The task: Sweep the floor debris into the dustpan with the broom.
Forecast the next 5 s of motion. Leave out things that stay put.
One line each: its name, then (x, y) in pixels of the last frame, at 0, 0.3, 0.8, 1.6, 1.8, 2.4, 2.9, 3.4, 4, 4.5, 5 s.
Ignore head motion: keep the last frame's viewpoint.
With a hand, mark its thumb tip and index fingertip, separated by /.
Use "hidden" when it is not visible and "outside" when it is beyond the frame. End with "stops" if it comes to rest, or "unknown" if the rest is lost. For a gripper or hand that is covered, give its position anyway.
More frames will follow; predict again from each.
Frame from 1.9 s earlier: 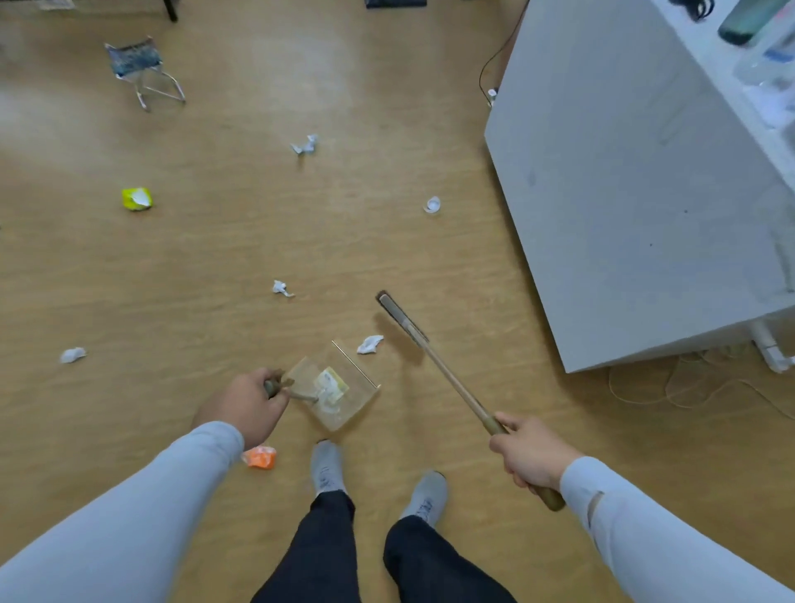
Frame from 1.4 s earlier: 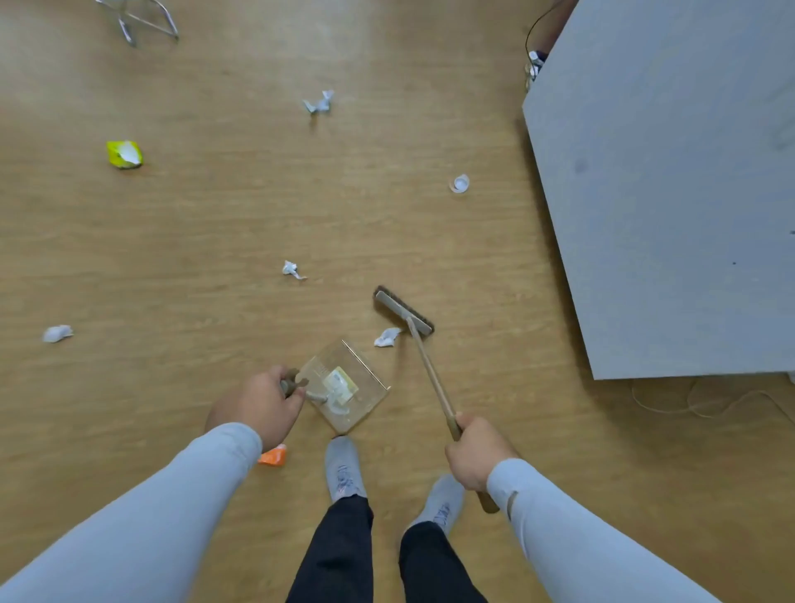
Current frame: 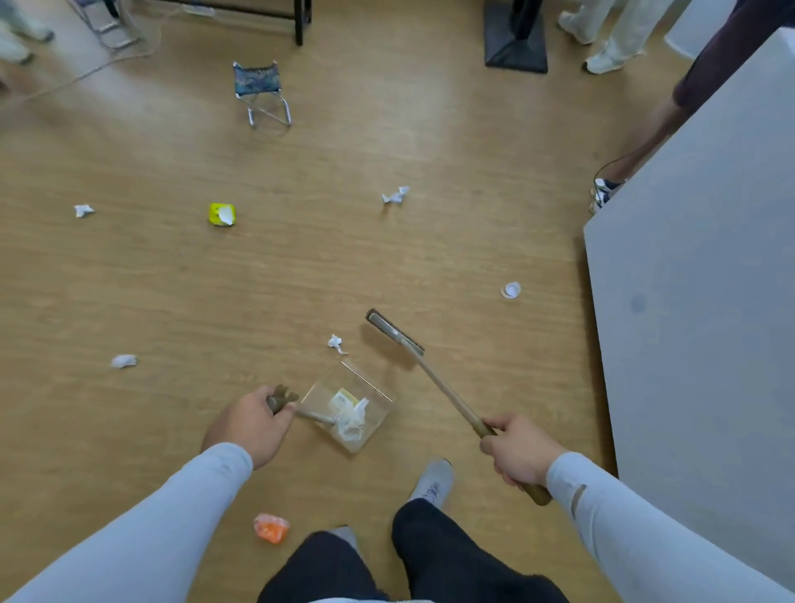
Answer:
long-handled broom: (435, 378) (391, 331) (340, 335) (545, 260) (606, 247) (620, 221) (589, 238) (591, 231) (558, 152) (503, 96) (493, 65)
clear dustpan with handle: (347, 407) (314, 369) (287, 356) (428, 264) (478, 250) (531, 240) (529, 239) (526, 235) (488, 185) (426, 129) (429, 90)
crumpled white tissue: (358, 413) (329, 400) hidden hidden hidden hidden hidden hidden hidden hidden hidden
small crumpled white paper: (335, 343) (335, 343) (292, 350) hidden hidden hidden hidden hidden hidden hidden hidden
small clear plastic cup: (511, 291) (511, 291) (511, 291) (511, 291) (511, 291) (511, 291) (551, 212) hidden hidden hidden hidden
left hand: (292, 400)/(282, 391) (270, 368)/(260, 362) (245, 355)/(240, 355) (384, 253)/(376, 250) (443, 233)/(432, 232) (511, 226)/(501, 229) (516, 226)/(507, 229) (517, 223)/(507, 226) (462, 165)/(452, 169) (403, 119)/(395, 125) (403, 83)/(398, 91)
right hand: (487, 443)/(479, 423) (431, 375)/(425, 368) (392, 367)/(386, 375) (591, 320)/(574, 307) (649, 302)/(632, 290) (659, 255)/(644, 254) (628, 266)/(614, 269) (637, 258)/(622, 257) (594, 179)/(592, 184) (545, 132)/(541, 138) (528, 87)/(522, 87)

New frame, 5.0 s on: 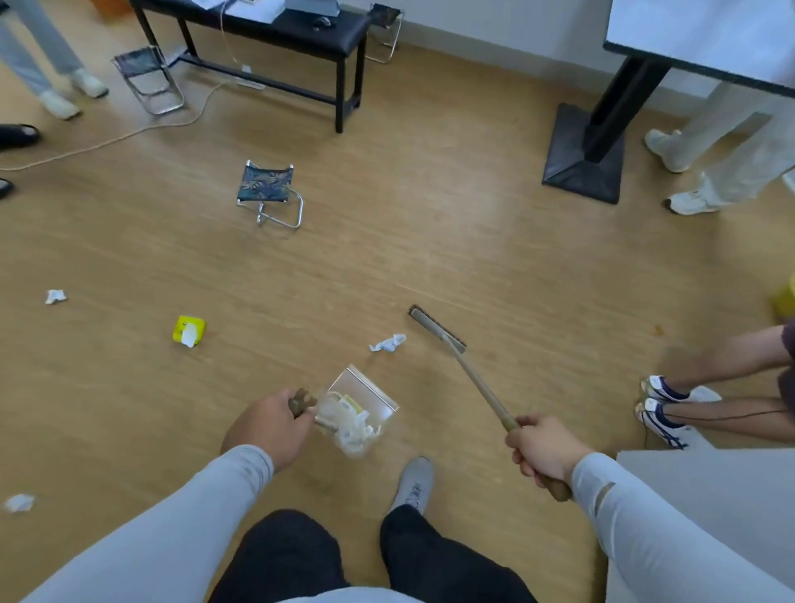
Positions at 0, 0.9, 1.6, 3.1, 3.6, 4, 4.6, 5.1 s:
long-handled broom: (472, 375) (427, 328) (423, 333) (284, 269) (170, 249) (112, 216) (84, 226) (87, 224)
clear dustpan with handle: (355, 412) (359, 360) (351, 360) (209, 355) (95, 343) (79, 308) (86, 306) (86, 312)
twisted white paper: (389, 343) (380, 314) (348, 347) (225, 348) (111, 331) (91, 294) (95, 292) hidden
yellow packet: (189, 331) (189, 331) (189, 331) (189, 331) (189, 331) (189, 331) (189, 331) (76, 304)
left hand: (310, 405)/(305, 409) (329, 360)/(324, 366) (326, 359)/(321, 366) (160, 372)/(154, 384) (58, 369)/(61, 384) (52, 335)/(49, 343) (76, 325)/(82, 332) (78, 329)/(84, 338)
right hand: (515, 444)/(508, 436) (465, 364)/(457, 367) (487, 350)/(471, 351) (334, 278)/(335, 283) (216, 245)/(224, 255) (158, 204)/(168, 213) (118, 208)/(133, 213) (116, 171)/(122, 183)

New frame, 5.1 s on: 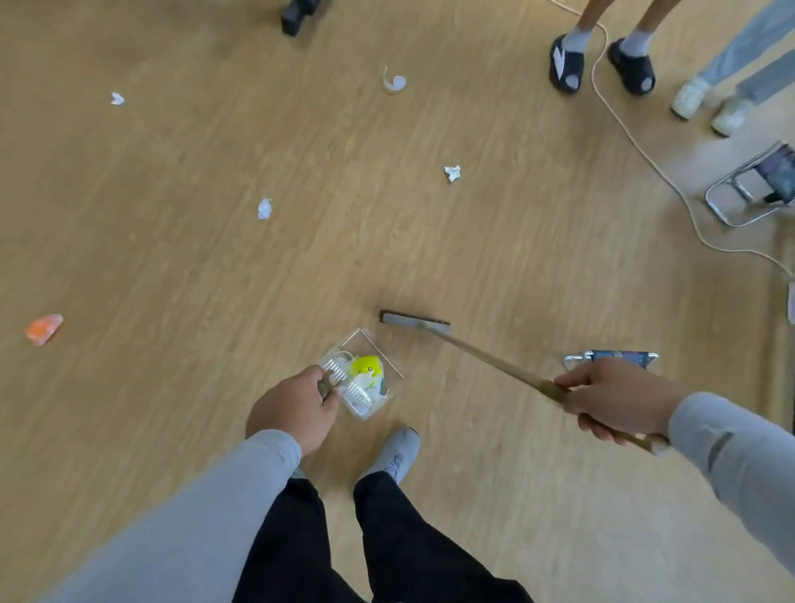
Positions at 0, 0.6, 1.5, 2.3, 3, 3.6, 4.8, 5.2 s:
long-handled broom: (484, 357) (499, 291) (500, 116) (510, 119) (456, 82) (269, 63) (282, 48) (272, 27)
clear dustpan with handle: (361, 374) (376, 342) (378, 186) (405, 170) (388, 158) (228, 140) (203, 142) (215, 135)
yellow packet: (366, 370) (379, 334) (376, 179) (406, 164) (386, 155) (222, 137) (193, 138) (209, 135)
crumpled white paper scrap: (452, 173) (452, 173) (452, 173) (431, 144) (412, 153) (249, 128) (222, 130) (236, 127)
white tissue wad: (265, 209) (265, 209) (265, 209) (265, 209) (265, 209) (265, 209) (188, 102) (206, 104)
left hand: (334, 383)/(328, 380) (330, 344)/(325, 349) (348, 195)/(340, 208) (389, 190)/(381, 199) (347, 181)/(337, 189) (207, 162)/(211, 174) (191, 151)/(193, 163) (193, 148)/(194, 163)
right hand: (573, 406)/(556, 406) (556, 342)/(552, 351) (543, 152)/(538, 163) (605, 96)/(589, 102) (531, 79)/(524, 89) (319, 66)/(311, 70) outside outside/(329, 1)

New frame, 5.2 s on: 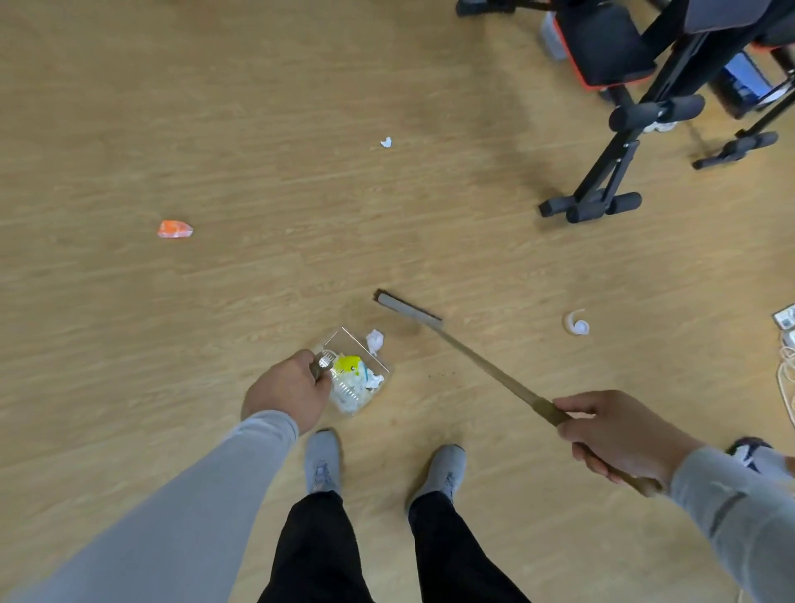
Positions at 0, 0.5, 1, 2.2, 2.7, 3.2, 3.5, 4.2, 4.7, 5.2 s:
long-handled broom: (482, 363) (441, 389) (444, 384) (715, 345) (676, 366) (620, 391) (579, 394) (603, 405) (594, 395) (598, 392)
clear dustpan with handle: (353, 370) (349, 369) (343, 369) (498, 370) (514, 378) (491, 385) (479, 391) (476, 402) (455, 408) (453, 404)
yellow packet: (349, 366) (340, 360) (332, 362) (501, 365) (515, 373) (491, 381) (478, 387) (475, 400) (453, 405) (451, 401)
crumpled white paper scrap: (374, 380) (365, 373) (358, 373) (519, 383) (534, 391) (513, 398) (501, 404) hidden hidden hidden
white tissue wad: (375, 339) hidden hidden (477, 348) (496, 359) (473, 364) (461, 368) (458, 373) (449, 369) (447, 367)
small clear plastic cup: (578, 324) (578, 324) (578, 324) (578, 324) (624, 322) (498, 355) (492, 360) (484, 379) (454, 380) (450, 378)
left hand: (324, 367)/(312, 376) (326, 363)/(315, 368) (323, 364)/(312, 371) (465, 373)/(453, 376) (477, 395)/(468, 394) (471, 395)/(457, 397) (465, 399)/(453, 401) (455, 405)/(444, 408) (434, 405)/(423, 409) (434, 404)/(423, 409)
right hand: (568, 433)/(548, 408) (528, 444)/(505, 426) (531, 422)/(510, 400) (746, 400)/(737, 412) (722, 414)/(724, 433) (736, 452)/(711, 436) (659, 441)/(639, 434) (720, 443)/(692, 430) (727, 436)/(678, 408) (743, 415)/(673, 397)

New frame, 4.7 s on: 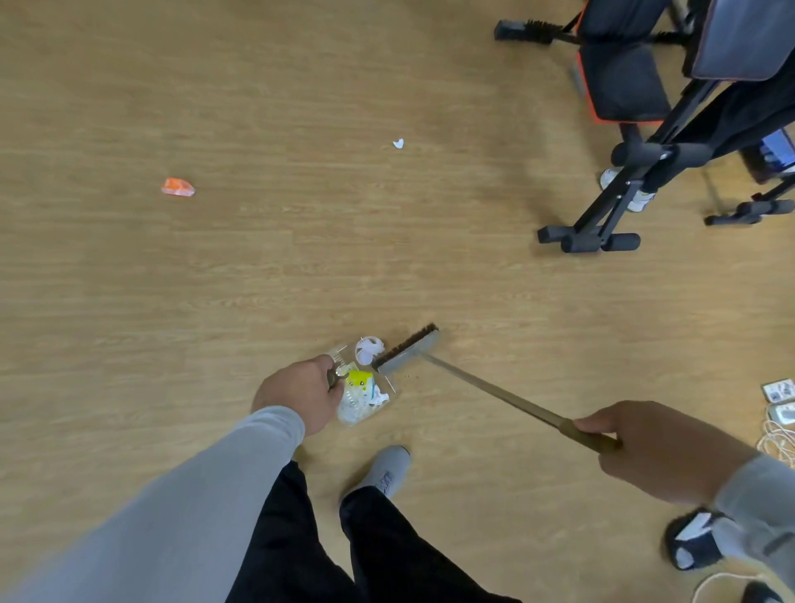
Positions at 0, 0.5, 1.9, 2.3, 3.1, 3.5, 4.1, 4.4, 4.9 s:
long-handled broom: (491, 389) (497, 389) (479, 399) (482, 389) (492, 412) (500, 407) (495, 444) (454, 460) (272, 538)
clear dustpan with handle: (360, 382) (359, 377) (355, 381) (354, 383) (358, 383) (358, 383) (342, 406) (289, 437) (48, 511)
yellow packet: (359, 378) (358, 374) (355, 382) (355, 380) (356, 383) (356, 381) (343, 406) (292, 436) (52, 506)
white tissue wad: (369, 346) (367, 343) (353, 366) (360, 351) (338, 356) (365, 349) (350, 374) (283, 389) (31, 469)
small clear plastic cup: (365, 354) (364, 355) hidden (363, 355) (360, 360) (359, 362) (350, 371) (319, 374) (235, 365)
left hand: (338, 373)/(329, 376) (339, 372)/(329, 377) (339, 375)/(328, 379) (338, 377)/(326, 382) (338, 373)/(329, 373) (339, 373)/(328, 376) (301, 415)/(290, 419) (233, 454)/(213, 465) outside
right hand: (600, 447)/(568, 416) (623, 430)/(567, 406) (576, 459)/(555, 433) (568, 448)/(550, 426) (613, 463)/(590, 446) (607, 464)/(584, 445) (598, 511)/(579, 488) (574, 557)/(549, 530) outside

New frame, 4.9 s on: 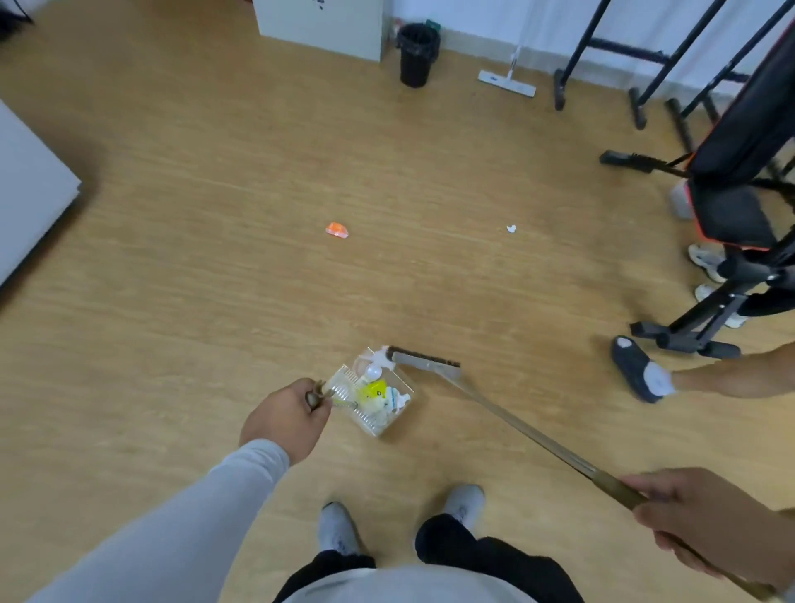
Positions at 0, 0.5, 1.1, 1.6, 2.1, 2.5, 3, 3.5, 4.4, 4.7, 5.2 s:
long-handled broom: (532, 433) (498, 440) (499, 405) (461, 373) (468, 317) (407, 312) (379, 308) (353, 234) (350, 118) (334, 127) (325, 112)
clear dustpan with handle: (370, 392) (318, 384) (311, 372) (303, 347) (340, 275) (335, 288) (309, 283) (274, 226) (291, 135) (287, 138) (274, 130)
yellow packet: (373, 389) (319, 384) (314, 368) (306, 345) (342, 275) (339, 289) (311, 284) (275, 226) (292, 134) (288, 137) (272, 131)
white tissue wad: (381, 358) (384, 367) (387, 378) (410, 354) (410, 354) (408, 349) (352, 354) (350, 310) (320, 240) (319, 243) (310, 248)
small clear plastic cup: (370, 370) (311, 365) (305, 353) (298, 327) (343, 262) (341, 278) (312, 270) (274, 212) (285, 126) (282, 130) (265, 125)
orange wrapper: (337, 230) (337, 230) (337, 230) (337, 230) (337, 230) (337, 230) (337, 230) (337, 230) (337, 230) (337, 230) (277, 110)
left hand: (327, 396)/(317, 401) (264, 394)/(261, 403) (256, 385)/(253, 397) (248, 356)/(244, 362) (301, 270)/(293, 273) (310, 283)/(303, 285) (283, 284)/(280, 288) (236, 226)/(228, 232) (261, 134)/(256, 139) stops
right hand: (645, 523)/(618, 501) (625, 514)/(595, 497) (619, 505)/(589, 477) (542, 448)/(533, 435) (491, 354)/(482, 358) (411, 354)/(403, 351) (407, 348)/(404, 345) (381, 271)/(378, 270) (368, 134)/(365, 136) (350, 139)/(349, 146) (359, 109)/(354, 113)

